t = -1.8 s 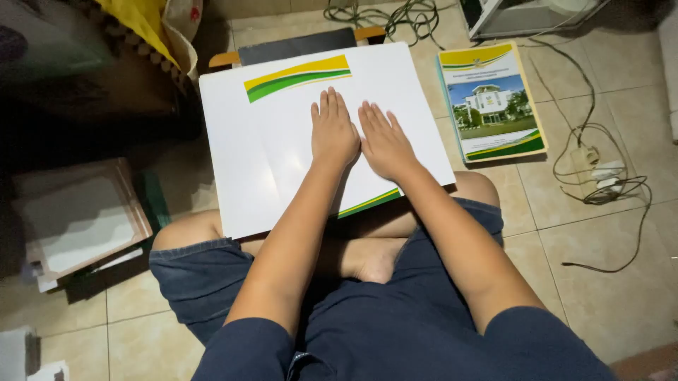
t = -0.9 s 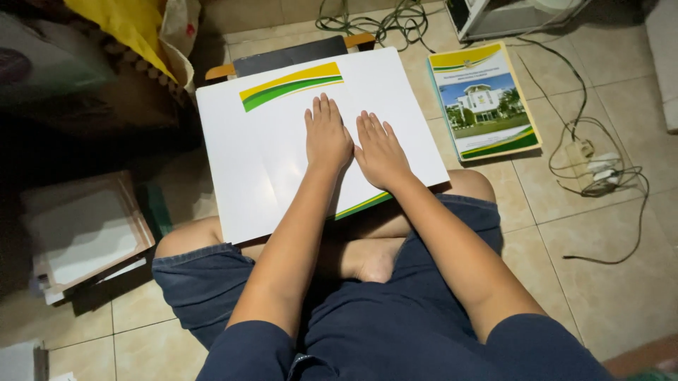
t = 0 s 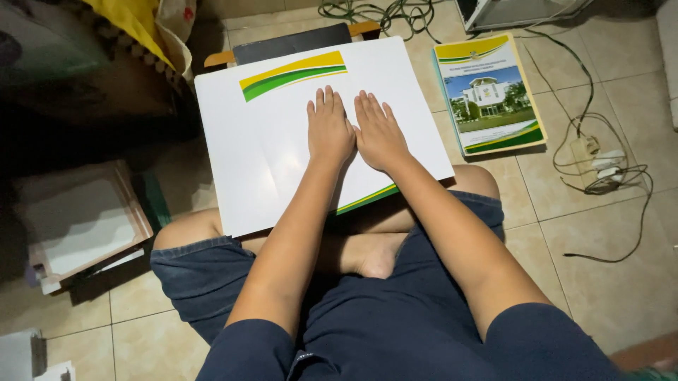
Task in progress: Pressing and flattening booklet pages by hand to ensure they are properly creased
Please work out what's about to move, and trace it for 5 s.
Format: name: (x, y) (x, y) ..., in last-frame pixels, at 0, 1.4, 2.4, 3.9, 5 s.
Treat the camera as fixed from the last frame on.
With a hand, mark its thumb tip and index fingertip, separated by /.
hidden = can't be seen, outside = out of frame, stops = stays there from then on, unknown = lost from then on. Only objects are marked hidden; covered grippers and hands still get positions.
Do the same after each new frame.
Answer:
left hand: (342, 118)/(336, 95) (343, 110)/(335, 89) (341, 106)/(333, 90) stops
right hand: (354, 125)/(357, 100) (335, 84)/(332, 59) (343, 109)/(340, 86) (334, 79)/(332, 52) (341, 95)/(347, 70)

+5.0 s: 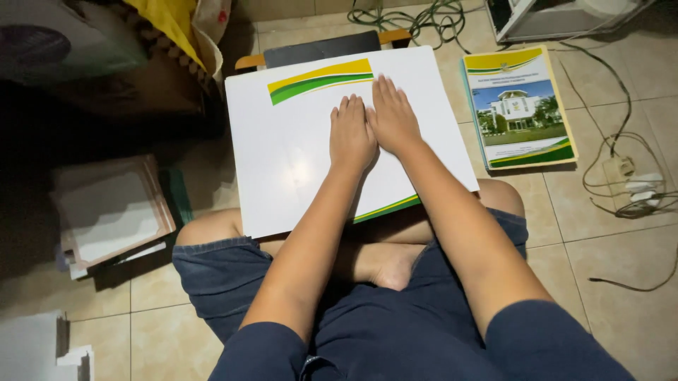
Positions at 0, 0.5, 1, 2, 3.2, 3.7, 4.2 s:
left hand: (366, 116)/(359, 100) (389, 144)/(380, 120) (382, 94)/(370, 69) (389, 130)/(380, 107) (390, 113)/(379, 89) (392, 123)/(378, 96) (385, 150)/(372, 120)
right hand: (368, 108)/(375, 83) (397, 168)/(401, 140) (395, 168)/(401, 138) (393, 167)/(401, 140) (392, 167)/(398, 140) (391, 169)/(398, 140) (398, 189)/(409, 171)

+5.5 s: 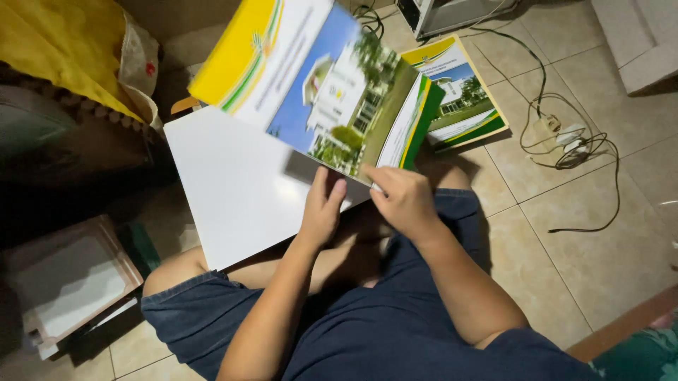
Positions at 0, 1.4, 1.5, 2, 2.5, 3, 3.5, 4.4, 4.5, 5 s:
folded booklet cover with yellow-green bands and building photo: (323, 90) (480, 89) (491, 86) (461, 77) (446, 92) stops
white booklet cover sheet with yellow-green bands: (265, 175) (265, 175) (265, 175) (265, 175) (265, 175) (265, 175) (288, 155) (295, 152) (278, 167) (280, 165)
left hand: (339, 185)/(335, 161) (315, 157)/(313, 150) (314, 157)/(312, 149) (310, 158)/(309, 151) (309, 157)/(310, 152) (312, 158)/(312, 152) (312, 156)/(313, 152) (240, 169)/(269, 164) (226, 180)/(230, 170) (318, 137)/(311, 119)
right hand: (371, 186)/(362, 170) (480, 155)/(488, 147) (488, 147)/(496, 138) (468, 127)/(471, 122) (455, 136)/(456, 140) (441, 164)/(449, 167) (393, 157)/(406, 143) (347, 215)/(335, 172) (345, 198)/(343, 169) (348, 186)/(340, 165)

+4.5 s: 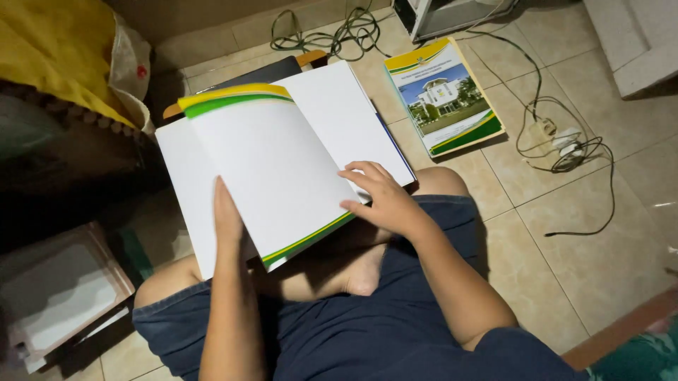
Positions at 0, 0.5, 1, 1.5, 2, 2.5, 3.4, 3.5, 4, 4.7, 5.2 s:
left hand: (220, 186)/(224, 175) (314, 142)/(307, 123) (306, 144)/(293, 123) (300, 142)/(291, 123) (302, 146)/(293, 124) (299, 147)/(293, 124) stops
right hand: (342, 204)/(339, 175) (344, 191)/(336, 170) (319, 176)/(318, 150) (307, 150)/(300, 126) (313, 157)/(307, 133) (313, 161)/(310, 136) (315, 166)/(313, 142) (313, 160)/(310, 136) (303, 144)/(305, 120) (296, 137)/(295, 113) (305, 147)/(306, 123)

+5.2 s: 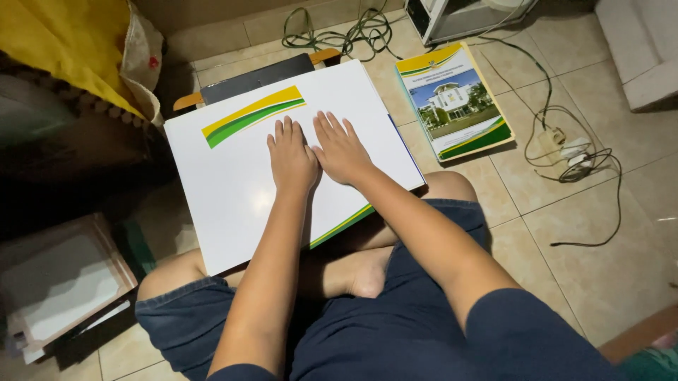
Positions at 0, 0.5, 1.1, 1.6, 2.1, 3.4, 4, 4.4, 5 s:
left hand: (303, 147)/(296, 124) (303, 145)/(295, 124) (319, 121)/(306, 100) (307, 104)/(298, 84) (309, 141)/(297, 120) (310, 142)/(298, 120) (309, 142)/(298, 120) (308, 146)/(298, 122) (306, 140)/(296, 121)
right hand: (313, 146)/(315, 122) (321, 156)/(323, 131) (328, 165)/(331, 138) (328, 165)/(330, 139) (328, 167)/(324, 141) (313, 137)/(314, 115) (310, 135)/(311, 113) (325, 161)/(325, 136) (304, 133)/(304, 109)

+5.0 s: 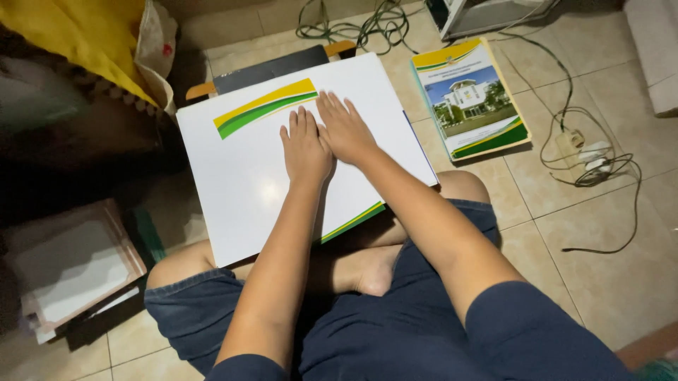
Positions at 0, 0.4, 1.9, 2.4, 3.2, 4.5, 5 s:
left hand: (318, 133)/(309, 113) (318, 139)/(309, 114) (315, 129)/(309, 114) (314, 136)/(308, 112) (313, 135)/(307, 111) (325, 96)/(312, 77) (318, 131)/(313, 108)
right hand: (317, 126)/(318, 101) (336, 160)/(328, 132) (314, 122)/(315, 97) (333, 158)/(336, 131) (340, 171)/(346, 143) (345, 171)/(352, 143) (338, 168)/(347, 140)

